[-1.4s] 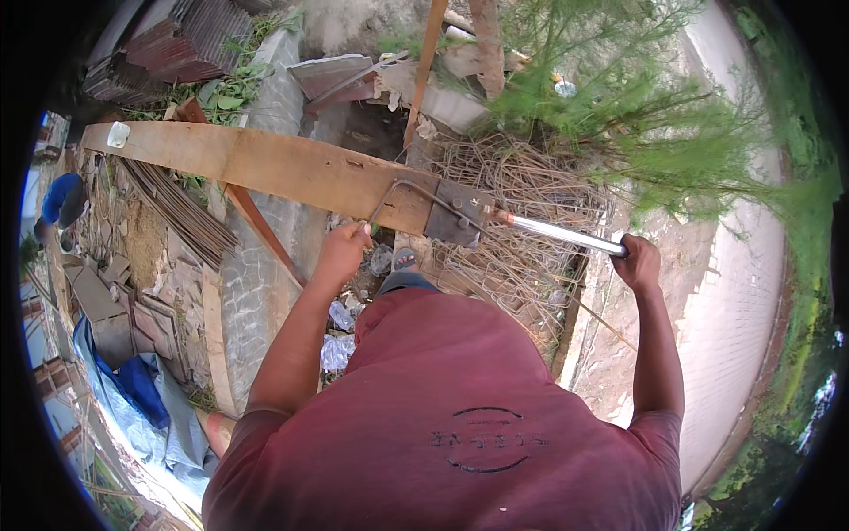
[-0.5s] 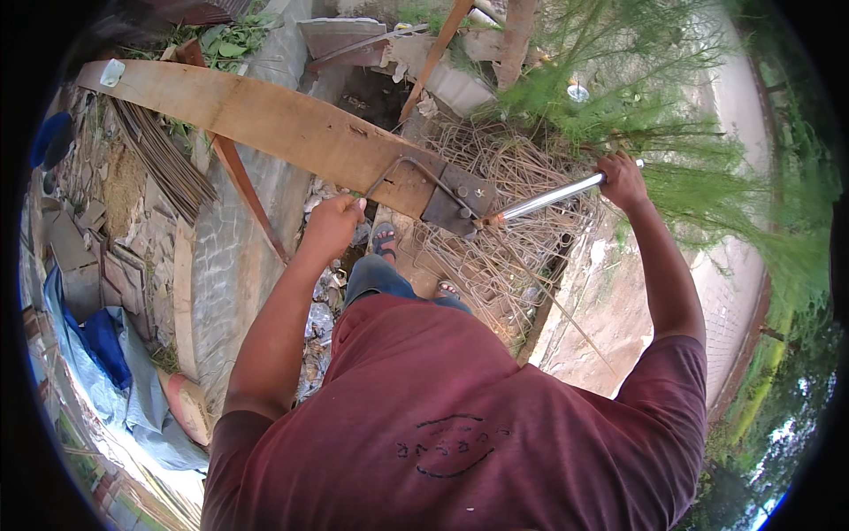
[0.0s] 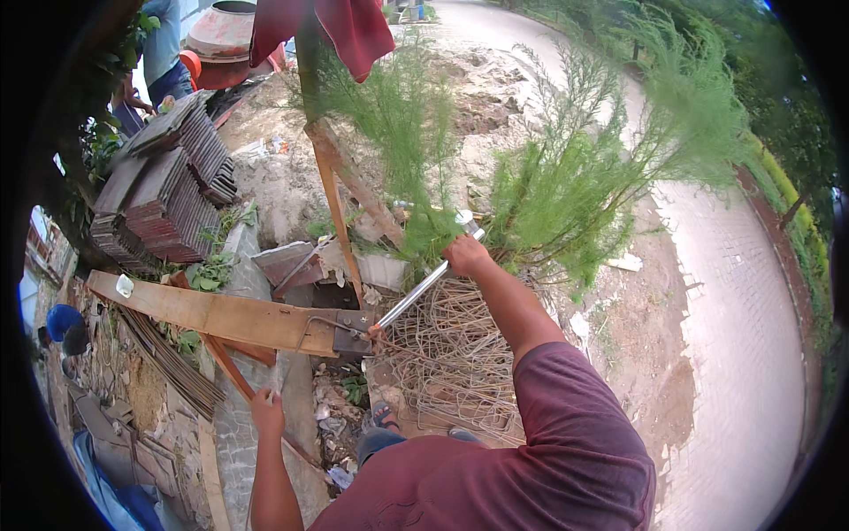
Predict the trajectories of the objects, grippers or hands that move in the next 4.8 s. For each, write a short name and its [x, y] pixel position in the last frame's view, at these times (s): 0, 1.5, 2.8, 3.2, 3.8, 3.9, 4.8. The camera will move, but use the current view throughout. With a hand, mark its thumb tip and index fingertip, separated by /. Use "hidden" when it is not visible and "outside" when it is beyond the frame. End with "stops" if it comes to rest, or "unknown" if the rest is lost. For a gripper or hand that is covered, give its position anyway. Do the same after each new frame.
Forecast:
silver-handled rebar bending wrench: [422, 287] [422, 360] [426, 387] [433, 380] [448, 351] [430, 344] [452, 318]
bent steel rebar rod: [338, 325] [331, 352] [335, 323] [322, 336] [347, 324] [317, 278] [111, 277]
left hand: [274, 394]/[268, 395] [354, 489]/[342, 485] [317, 484]/[318, 487] [284, 468]/[285, 466] [285, 460]/[293, 471] [278, 453]/[292, 464] [107, 332]/[98, 303]
right hand: [455, 262]/[454, 259] [463, 382]/[479, 376] [465, 419]/[473, 435] [463, 410]/[473, 424] [476, 408]/[486, 409] [453, 411]/[463, 413] [444, 402]/[452, 395]

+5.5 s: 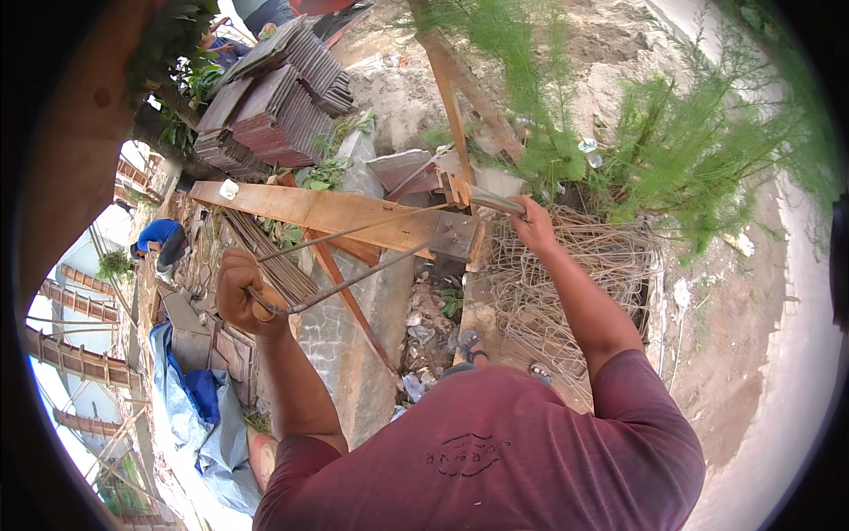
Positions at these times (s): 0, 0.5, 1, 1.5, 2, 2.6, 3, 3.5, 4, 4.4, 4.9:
silver-handled rebar bending wrench: [488, 199] [501, 229] [509, 146] [470, 131] [427, 142] [424, 131] [493, 186] [516, 213] [497, 207] [566, 244] [559, 221]
bent steel rebar rod: [271, 307] [287, 362] [261, 330] [192, 238] [252, 153] [217, 156] [316, 208] [332, 213] [325, 204] [321, 208] [316, 209]
left hand: [269, 310]/[255, 286] [289, 364]/[282, 354] [255, 335]/[266, 326] [190, 247]/[212, 264] [211, 91]/[213, 102] [216, 160]/[222, 176] [309, 214]/[309, 220] [329, 220]/[322, 222] [321, 210]/[315, 214] [317, 213]/[303, 223] [314, 213]/[302, 226]
right hand: [510, 213]/[512, 199] [507, 283]/[509, 269] [518, 210]/[517, 195] [501, 182]/[505, 175] [460, 192]/[469, 188] [453, 177]/[466, 173] [517, 238]/[534, 234] [535, 262]/[548, 258] [512, 253]/[527, 253] [602, 253]/[611, 249] [584, 191]/[587, 184]

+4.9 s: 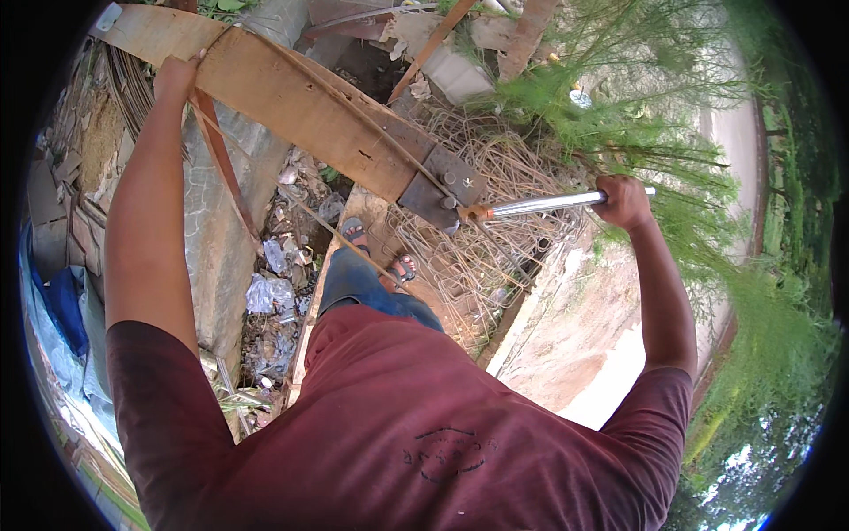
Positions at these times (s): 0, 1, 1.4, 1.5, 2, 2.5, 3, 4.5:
silver-handled rebar bending wrench: [550, 203] [545, 182] [545, 186] [543, 187] [532, 220] [488, 281] [493, 268] [468, 243]
bent steel rebar rod: [212, 44] [209, 45] [212, 41] [212, 40] [213, 40] [221, 39] [233, 33] [252, 27]
left hand: [206, 51]/[183, 69] [203, 49]/[183, 70] [204, 49]/[183, 76] [204, 50]/[184, 77] [206, 44]/[190, 70] [215, 41]/[202, 59] [226, 34]/[216, 46] [239, 35]/[229, 49]
right hand: [597, 197]/[607, 196] [592, 166]/[592, 158] [592, 171]/[592, 167] [590, 171]/[590, 164] [587, 227]/[591, 228] [514, 341]/[514, 342] [519, 333]/[522, 333] [434, 294]/[440, 301]

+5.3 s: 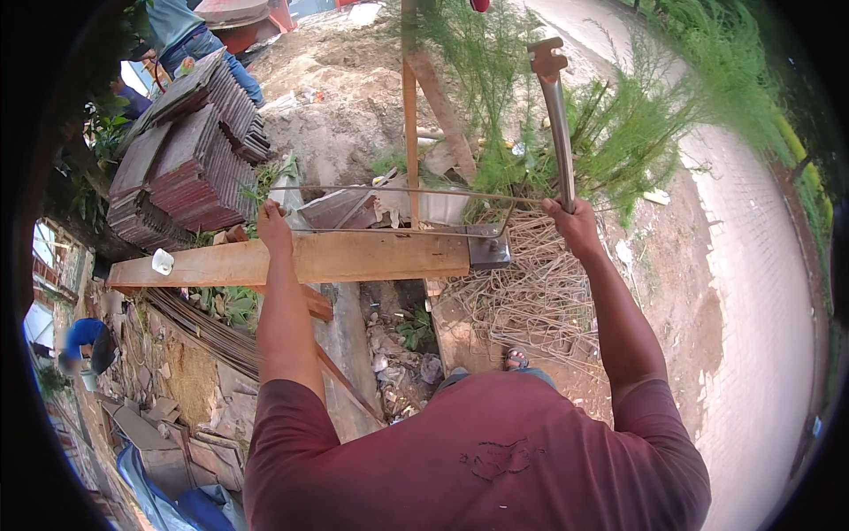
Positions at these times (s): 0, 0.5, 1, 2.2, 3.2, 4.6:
silver-handled rebar bending wrench: [560, 133] [513, 190] [539, 214] [544, 204] [560, 258] [571, 238]
bent steel rebar rod: [269, 203] [298, 243] [301, 245] [422, 248] [285, 246] [498, 230]
left hand: [271, 202]/[279, 205] [297, 246]/[291, 247] [298, 249]/[291, 249] [291, 250]/[284, 252] [283, 248]/[274, 250] [440, 253]/[431, 259]
right hand: [546, 204]/[554, 218] [522, 241]/[533, 254] [550, 266]/[556, 275] [541, 164]/[546, 157] [608, 236]/[609, 238] [593, 271]/[602, 280]

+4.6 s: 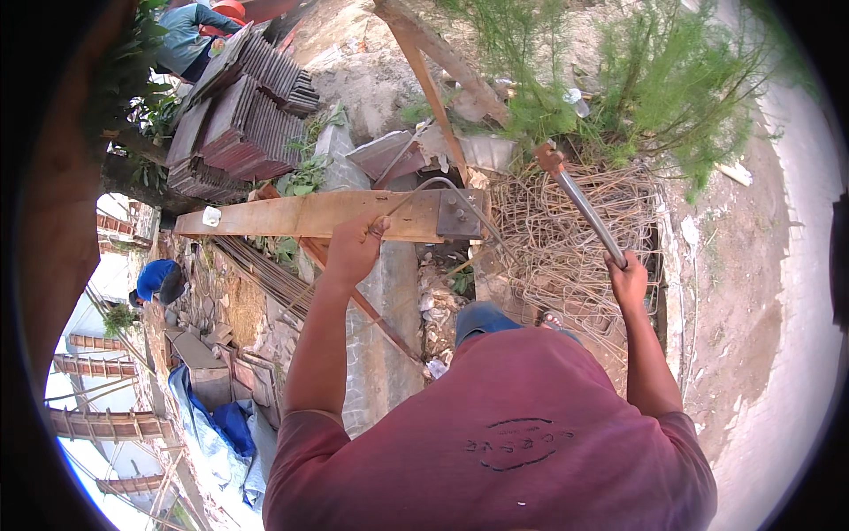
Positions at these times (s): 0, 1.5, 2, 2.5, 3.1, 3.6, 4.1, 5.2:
silver-handled rebar bending wrench: [586, 210] [563, 234] [559, 246] [566, 181] [545, 165] [553, 169] [567, 190] [566, 236]
bent steel rebar rod: [464, 199] [444, 211] [444, 209] [451, 213] [455, 214] [448, 206] [445, 199] [442, 189]
left hand: [387, 226]/[384, 229] [396, 245]/[398, 264] [396, 242]/[398, 261] [401, 249]/[404, 269] [405, 253]/[406, 273] [403, 244]/[404, 264] [403, 237]/[403, 255] [405, 221]/[408, 239]
right hand: [607, 256]/[619, 269] [609, 265]/[630, 268] [603, 281]/[615, 283] [590, 143]/[598, 137] [541, 115]/[552, 107] [583, 114]/[583, 110] [631, 168]/[632, 167] [598, 302]/[618, 308]

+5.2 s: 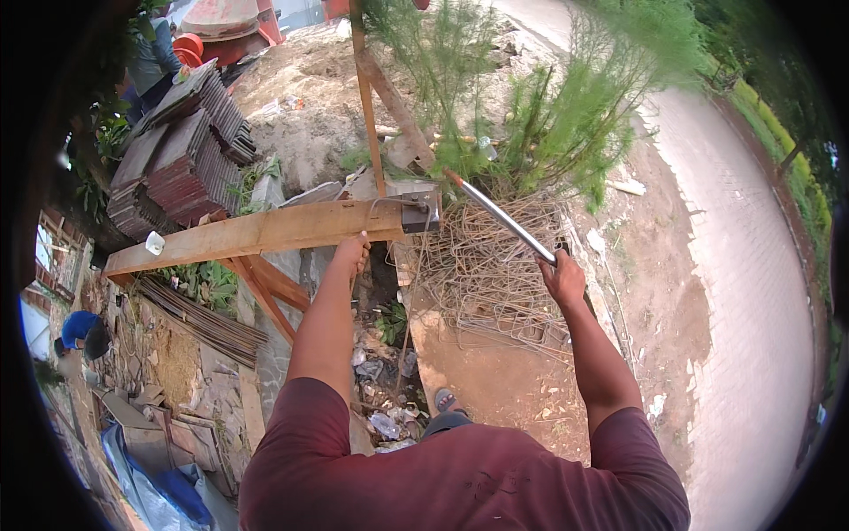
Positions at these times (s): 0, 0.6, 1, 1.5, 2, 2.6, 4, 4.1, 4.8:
silver-handled rebar bending wrench: [504, 218] [584, 481] [584, 436] [640, 385] [594, 474] [624, 419] [426, 323] [407, 305] [277, 236]
bent steel rebar rod: [398, 202] [422, 357] [463, 359] [600, 141] [574, 360] hidden hidden hidden hidden
left hand: [365, 232]/[368, 248] [433, 362]/[424, 366] [471, 356]/[460, 361] [575, 201]/[568, 201] [551, 328]/[551, 332] [515, 233]/[490, 243] [368, 450]/[370, 453] [370, 449]/[373, 452] [441, 495]/[436, 492]
right hand: [540, 261]/[557, 264] [589, 485]/[589, 491] [598, 463]/[600, 471] [632, 424]/[633, 431] [599, 496]/[602, 501] [625, 448]/[628, 454] [469, 346]/[485, 344] [460, 333]/[475, 330] [327, 226]/[326, 214]

